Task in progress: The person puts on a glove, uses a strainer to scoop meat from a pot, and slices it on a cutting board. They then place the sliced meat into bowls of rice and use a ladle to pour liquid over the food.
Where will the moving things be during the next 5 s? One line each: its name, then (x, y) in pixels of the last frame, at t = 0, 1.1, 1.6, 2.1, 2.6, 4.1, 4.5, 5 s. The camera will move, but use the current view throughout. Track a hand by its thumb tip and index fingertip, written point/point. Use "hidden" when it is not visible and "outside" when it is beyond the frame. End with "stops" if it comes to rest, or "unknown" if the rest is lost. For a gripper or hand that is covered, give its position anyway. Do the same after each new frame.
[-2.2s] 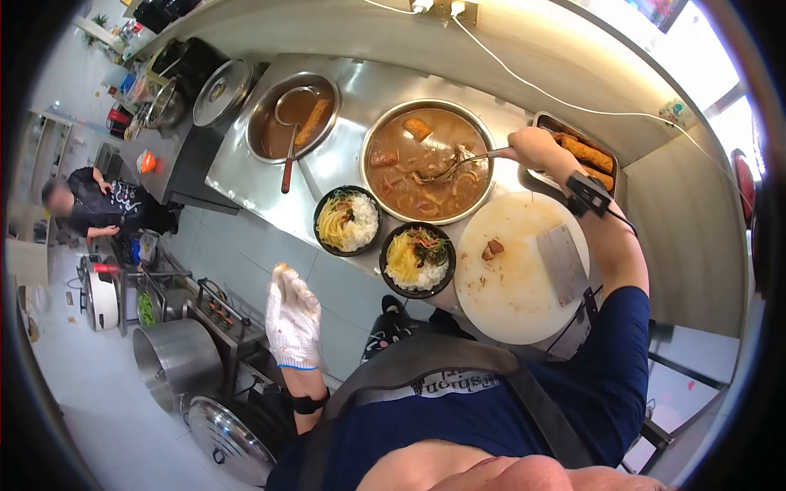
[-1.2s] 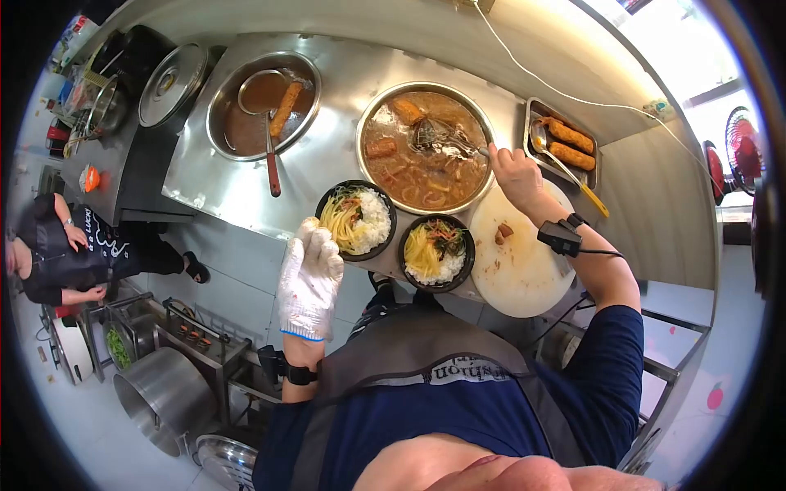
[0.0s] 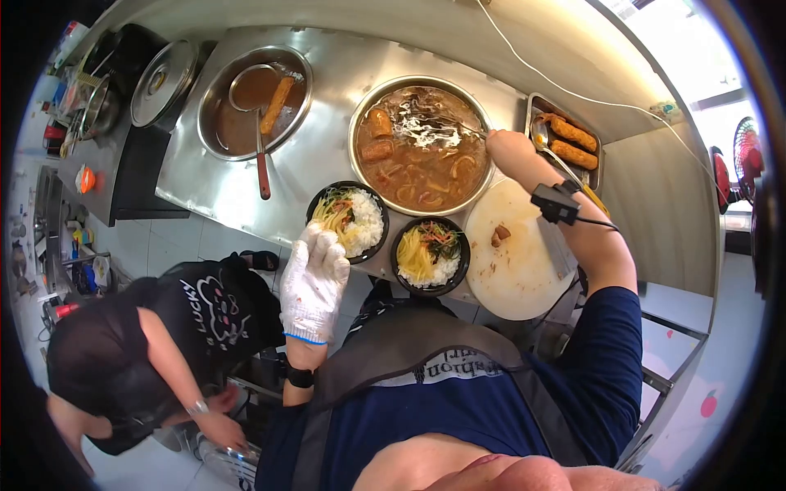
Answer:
wire mesh strainer: (454, 125) (442, 170) (433, 159) (446, 158) (457, 185) (478, 203) (479, 205) (480, 211)
clump of shredded braised meat: hidden hidden hidden hidden (460, 148) (488, 170) (487, 174) (491, 179)
left hand: (297, 244)/(312, 226) (278, 256)/(294, 235) (270, 262)/(287, 239) (275, 256)/(292, 233) (283, 254)/(300, 229) (410, 146)/(409, 130) (390, 144)/(389, 131) (466, 156)/(458, 121)
right hand: (501, 149)/(498, 144) (464, 179)/(475, 186) (456, 172)/(457, 179) (479, 187)/(476, 193) (482, 222)/(472, 226) (500, 259)/(491, 263) (503, 261)/(494, 265) (502, 265)/(496, 270)

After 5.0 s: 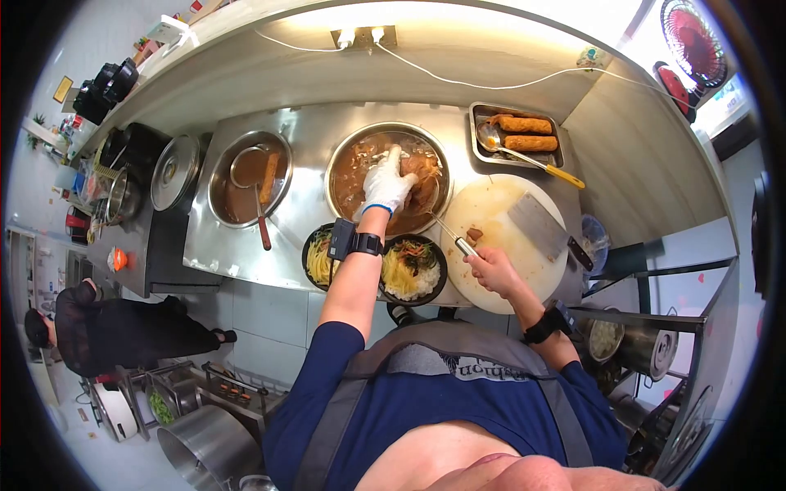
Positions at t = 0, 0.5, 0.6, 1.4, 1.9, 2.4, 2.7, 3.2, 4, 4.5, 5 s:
wire mesh strainer: (434, 216) (441, 218) (440, 213) (445, 211) (512, 228) (549, 246) (549, 243) (530, 228) (536, 208) (556, 228) (556, 223)
flat oval piece of braised meat: hidden hidden hidden (382, 153) (419, 171) (459, 203) (460, 200) (460, 195) (467, 191) (492, 198) (492, 198)
clump of shredded braised meat: (424, 184) (430, 176) (431, 177) (420, 185) (486, 194) (507, 229) stops
rounded chunk of braised meat: hidden hidden hidden hidden hidden (494, 230) (494, 230) (494, 230) (494, 230) (504, 228) (492, 210)
left hand: (410, 175)/(396, 150) (430, 193)/(420, 172) (431, 196)/(421, 178) (395, 164)/(389, 150) (425, 176)/(426, 162) (466, 206)/(469, 200) (469, 204)/(471, 197) (466, 197)/(470, 190) (478, 198)/(476, 189) (496, 244)/(501, 223) (493, 222)/(494, 211)
right hand: (468, 257)/(467, 265) (472, 258)/(473, 261) (472, 257)/(474, 260) (483, 259)/(479, 265) (545, 293)/(546, 284) (564, 319)/(574, 299) (563, 314)/(570, 300) (550, 302)/(550, 290) (548, 275)/(549, 263) (561, 293)/(562, 284) (565, 291)/(565, 282)

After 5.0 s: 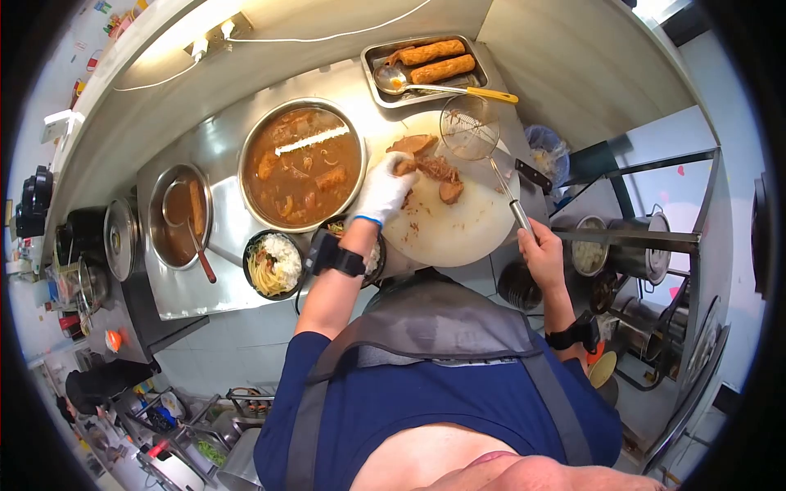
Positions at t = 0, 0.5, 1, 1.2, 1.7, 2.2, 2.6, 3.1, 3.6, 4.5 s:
wire mesh strainer: (489, 156) (439, 169) (352, 173) (341, 164) (289, 178) (284, 201) (301, 199) (314, 203) (326, 199) (321, 138)
long reddish-brown piece of meat: hidden hidden hidden hidden hidden (254, 201) (255, 172) (295, 182) (256, 168) (265, 181)
rounded chunk of braised meat: (404, 167) (382, 164) (331, 168) (315, 165) hidden hidden hidden hidden hidden hidden
left hand: (414, 176)/(413, 163) (386, 164)/(389, 151) (273, 178)/(274, 162) (216, 203)/(225, 186) (206, 223)/(216, 202) (198, 223)/(206, 205) (262, 198)/(263, 182) (281, 191)/(281, 183) (264, 175)/(265, 169) (269, 187)/(273, 186)
right hand: (519, 232)/(518, 219) (492, 239)/(486, 228) (418, 210)/(415, 215) (397, 193)/(397, 191) (354, 197)/(347, 181) (341, 214)/(343, 220) (365, 217)/(366, 226) (378, 230)/(379, 238) (385, 228)/(384, 232) (372, 153)/(373, 147)

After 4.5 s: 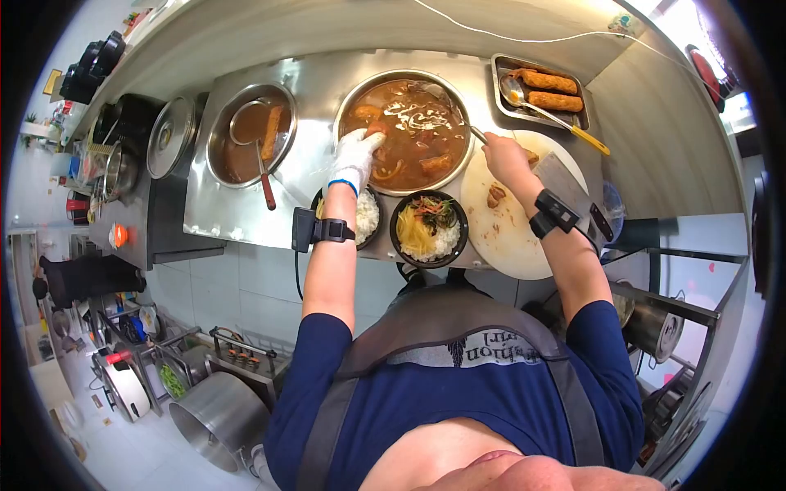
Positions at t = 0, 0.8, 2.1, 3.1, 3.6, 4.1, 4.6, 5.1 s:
wire mesh strainer: (452, 113) (459, 146) (457, 98) (464, 103) stops
black-handled cleaver: (567, 189) (567, 189) hidden (570, 201) (585, 216) (585, 229) stops
long reddish-brown piece of meat: (375, 130) (377, 130) (385, 139) (554, 173) stops
clump of shredded braised meat: (533, 190) (533, 190) (533, 190) (538, 190) (541, 190) (543, 199) (545, 211) (551, 212)
small brown meat scrap: (494, 199) (494, 199) (494, 199) (494, 199) (494, 199) (494, 199) (488, 195) (532, 199)
left hand: (381, 136)/(383, 137) (383, 137)/(382, 139) (396, 142)/(398, 139) (565, 197)/(561, 173) (539, 227)/(540, 213) (543, 203)/(542, 199) (512, 214)/(511, 198) (540, 219)/(541, 200)
right hand: (488, 147)/(490, 142) (498, 194)/(493, 197) (490, 78)/(488, 78) (597, 234)/(603, 225) (616, 249)/(619, 240) (612, 266)/(613, 267) (604, 274)/(609, 264) (604, 274)/(609, 264)

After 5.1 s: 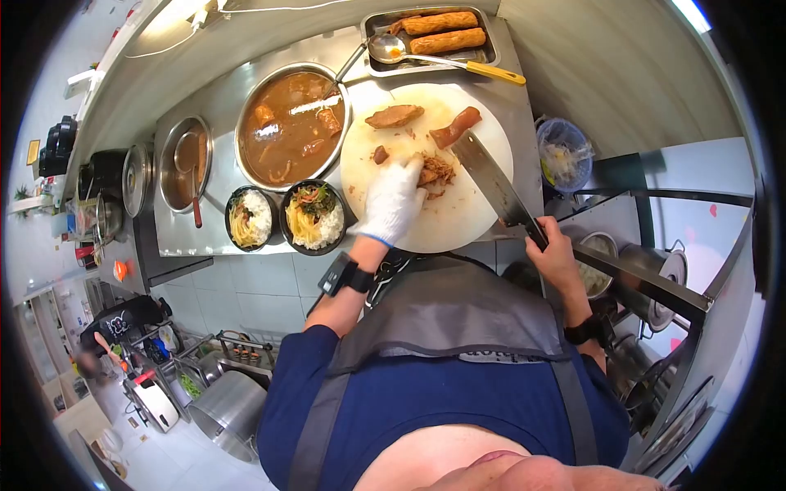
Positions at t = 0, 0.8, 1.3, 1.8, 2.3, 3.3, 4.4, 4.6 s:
black-handled cleaver: (491, 182) (487, 180) (443, 185) (467, 183) (467, 182) (424, 185) (408, 197) (432, 185)
clump of shredded braised meat: (435, 172) (437, 171) (425, 185) (425, 178) stops
left hand: (418, 184)/(413, 162) (409, 168)/(405, 159) (424, 200)/(406, 170) (435, 193)/(427, 169) (452, 193)/(433, 149) (400, 211)/(392, 207) (390, 222)/(385, 216) (409, 217)/(401, 210)
right hand: (528, 238)/(537, 223) (521, 238)/(529, 222) (488, 235)/(493, 219) (502, 234)/(509, 218) (493, 236)/(501, 227) (448, 235)/(465, 232) (438, 245)/(454, 243) (453, 232)/(468, 232)

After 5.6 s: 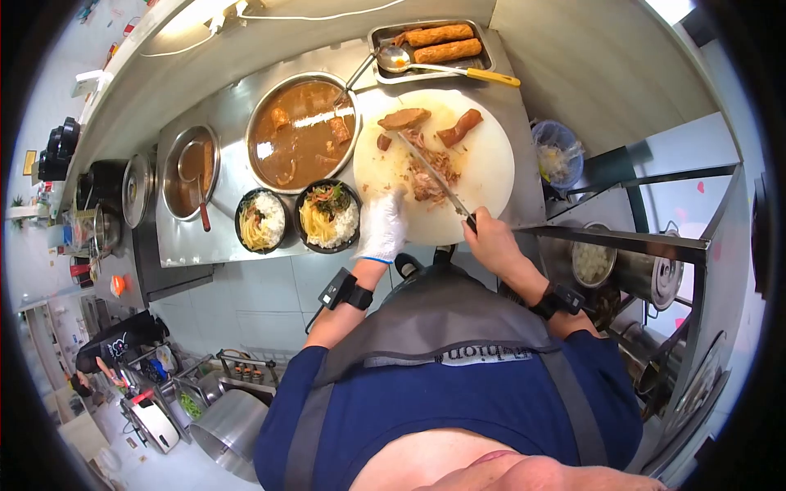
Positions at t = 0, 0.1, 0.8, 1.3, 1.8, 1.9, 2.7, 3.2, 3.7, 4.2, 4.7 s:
black-handled cleaver: (434, 176) (433, 188) (426, 186) (442, 176) (492, 174) (500, 182) (449, 189) (427, 197) (354, 226) (390, 237) (348, 243)
clump of shredded braised meat: (431, 176) (431, 176) (431, 176) (426, 181) (435, 173) (439, 175) (440, 171) (414, 162) (343, 186) hidden hidden
left hand: (401, 204)/(404, 195) (397, 206)/(400, 196) (400, 215)/(401, 207) (419, 209)/(411, 209) (443, 219)/(419, 169) (445, 209)/(425, 159) (451, 176)/(433, 144) (407, 192)/(383, 153) (333, 220)/(309, 190) (364, 219)/(337, 181) (326, 224)/(310, 199)
right hand: (463, 224)/(476, 223) (460, 225)/(473, 222) (457, 236)/(469, 233) (466, 223)/(477, 222) (502, 219)/(506, 231) (509, 223)/(512, 235) (450, 227)/(455, 236) (433, 247)/(441, 256) (370, 263)/(377, 277) (400, 266)/(404, 283) (359, 267)/(370, 283)

